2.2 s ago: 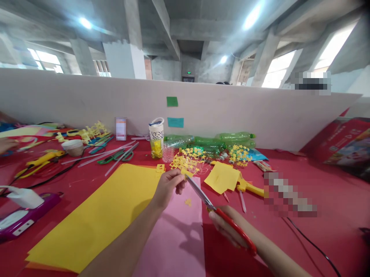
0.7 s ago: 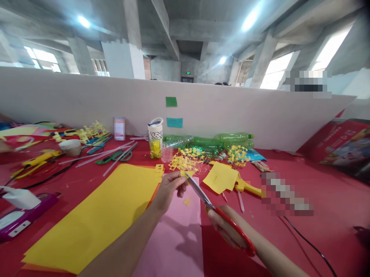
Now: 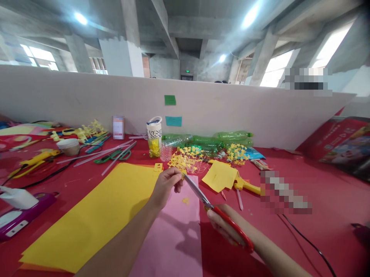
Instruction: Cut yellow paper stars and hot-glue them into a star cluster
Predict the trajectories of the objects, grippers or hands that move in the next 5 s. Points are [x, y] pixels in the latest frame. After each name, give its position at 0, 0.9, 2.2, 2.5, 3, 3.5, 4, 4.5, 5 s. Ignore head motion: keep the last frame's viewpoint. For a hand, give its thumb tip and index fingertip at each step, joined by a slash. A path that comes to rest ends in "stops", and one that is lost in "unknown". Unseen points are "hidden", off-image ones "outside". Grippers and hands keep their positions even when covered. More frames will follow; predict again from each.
red and yellow handled scissors: [210, 207] [210, 207] [210, 207] [211, 206] [210, 206] [210, 206] [211, 207] [233, 186] [231, 184]
small yellow paper scrap: [183, 172] [184, 172] [184, 173] [184, 172] [186, 172] [186, 172] [186, 173] [193, 210] [193, 210]
small yellow paper star: hidden hidden hidden hidden hidden hidden hidden [189, 184] [188, 194]
left hand: [182, 175]/[182, 180] [183, 174]/[182, 181] [182, 175]/[181, 181] [181, 174]/[182, 182] [184, 177]/[185, 185] [184, 177]/[185, 185] [184, 177]/[185, 185] [190, 184]/[188, 193] [187, 194]/[184, 201]
right hand: [207, 210]/[217, 227] [207, 209]/[216, 227] [207, 209]/[218, 228] [207, 209]/[216, 226] [207, 209]/[215, 227] [207, 208]/[216, 228] [205, 209]/[217, 225] [221, 191]/[231, 197] [234, 195]/[238, 197]

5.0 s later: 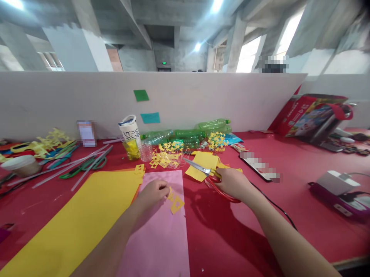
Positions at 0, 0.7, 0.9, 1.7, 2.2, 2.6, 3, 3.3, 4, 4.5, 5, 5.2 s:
red and yellow handled scissors: [210, 172] [203, 182] [206, 177] [217, 176] [217, 176] [216, 176] [206, 188] [210, 186] stops
yellow hot glue gun: [229, 168] [229, 168] [229, 168] [229, 168] [229, 168] [229, 168] [229, 168] [221, 167] [204, 145] [194, 146] [194, 159] [197, 159]
yellow star cluster on clear stems: [172, 148] [172, 148] [172, 148] [172, 148] [172, 148] [172, 148] [172, 148] [172, 148] [172, 148] [171, 154] [164, 178] [162, 179]
left hand: [169, 191]/[167, 199] [168, 196]/[162, 200] [168, 197]/[162, 201] [166, 198]/[161, 200] [169, 196]/[165, 202] [169, 196]/[162, 201] [169, 195]/[163, 200] [169, 196]/[163, 202] [153, 156]/[156, 160] [159, 151]/[161, 154] [153, 171]/[157, 172] [150, 172]/[153, 173]
right hand: [215, 182]/[219, 182] [211, 189]/[213, 187] [214, 185]/[217, 183] [221, 180]/[224, 176] [194, 185]/[193, 186] [227, 190]/[226, 180] [212, 201]/[212, 196] [232, 173]/[226, 166] [196, 154]/[195, 151] [183, 153]/[185, 152] [183, 170]/[185, 169] [187, 167]/[188, 165]

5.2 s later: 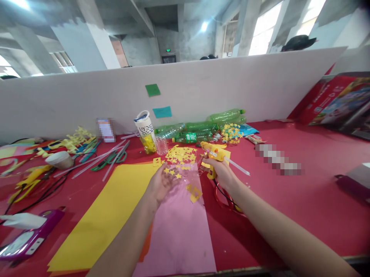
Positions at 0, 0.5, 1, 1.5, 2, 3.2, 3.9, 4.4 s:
yellow hot glue gun: [214, 152] [226, 149] [244, 151] [244, 152] [241, 152] [241, 154] [216, 188] [216, 194]
small yellow paper scrap: [195, 194] [195, 194] [195, 194] [197, 196] [163, 181] [158, 170] stops
small yellow paper star: hidden hidden hidden hidden hidden [184, 201] [204, 195] [203, 195]
left hand: [169, 165]/[171, 165] [166, 164]/[169, 165] [196, 205]/[199, 205] [196, 203]/[196, 203] [166, 185]/[167, 184] [188, 200]/[191, 204] [201, 196]/[204, 198] [201, 195]/[202, 200]
right hand: [204, 160]/[205, 158] [218, 155]/[216, 153] [232, 156]/[231, 161] [231, 157]/[229, 160] [230, 157]/[229, 161] [230, 157]/[225, 162] [210, 195]/[215, 195] [209, 198]/[211, 198]

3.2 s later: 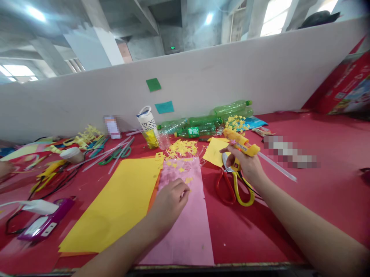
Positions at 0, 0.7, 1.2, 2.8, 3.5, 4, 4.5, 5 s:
yellow hot glue gun: [241, 143] [216, 181] [215, 188] [218, 184] [221, 180] [224, 178] [207, 188] [211, 188]
small yellow paper star: [183, 193] [203, 187] [201, 187] [181, 170] [181, 170] [181, 169] [192, 182] [193, 183]
left hand: [187, 192]/[190, 196] [200, 188]/[203, 190] [199, 187]/[200, 192] [180, 177]/[182, 178] [180, 177]/[182, 176] [180, 176]/[182, 177] [189, 185]/[189, 190] [191, 186]/[190, 191]
right hand: [230, 148]/[225, 154] [209, 187]/[213, 186] [206, 190]/[209, 189] [209, 191]/[209, 193] unknown

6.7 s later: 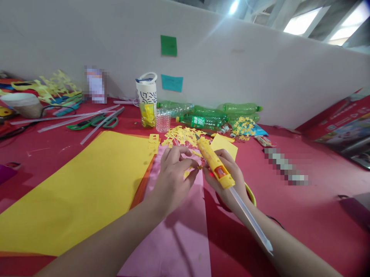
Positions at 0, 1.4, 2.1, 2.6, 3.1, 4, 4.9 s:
yellow hot glue gun: [215, 163] [216, 177] [222, 174] [242, 164] [253, 150] [257, 157] [229, 182]
small yellow paper star: [187, 175] [187, 175] [187, 175] [187, 175] [187, 175] [200, 181] [213, 180]
left hand: [196, 167]/[200, 167] [194, 168]/[200, 166] [195, 168]/[196, 163] [186, 166]/[190, 155] [178, 164]/[181, 166] [196, 183]/[198, 188] [212, 184]/[214, 186]
right hand: [206, 170]/[209, 172] [205, 178]/[205, 173] [212, 172]/[212, 175] [224, 163]/[222, 160] [237, 152]/[234, 151] [243, 160]/[241, 159] [220, 185]/[220, 182]

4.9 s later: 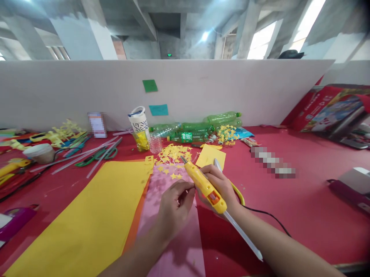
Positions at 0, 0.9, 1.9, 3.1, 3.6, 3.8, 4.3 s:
yellow hot glue gun: [205, 186] [215, 180] [206, 187] [209, 192] [222, 172] [222, 165] [214, 166]
small yellow paper star: [195, 187] [173, 173] [172, 170] [190, 184] [185, 175] [187, 177] [191, 175]
left hand: [193, 191]/[197, 193] [172, 178]/[174, 179] [170, 176]/[172, 178] [187, 185]/[188, 191] [181, 186]/[184, 182] [185, 184]/[188, 174] [192, 177]/[192, 175]
right hand: [199, 190]/[198, 188] [202, 184]/[204, 185] [197, 192]/[209, 198] [199, 190]/[198, 189] [207, 175]/[208, 175] [207, 171]/[211, 172] [203, 174]/[203, 172]

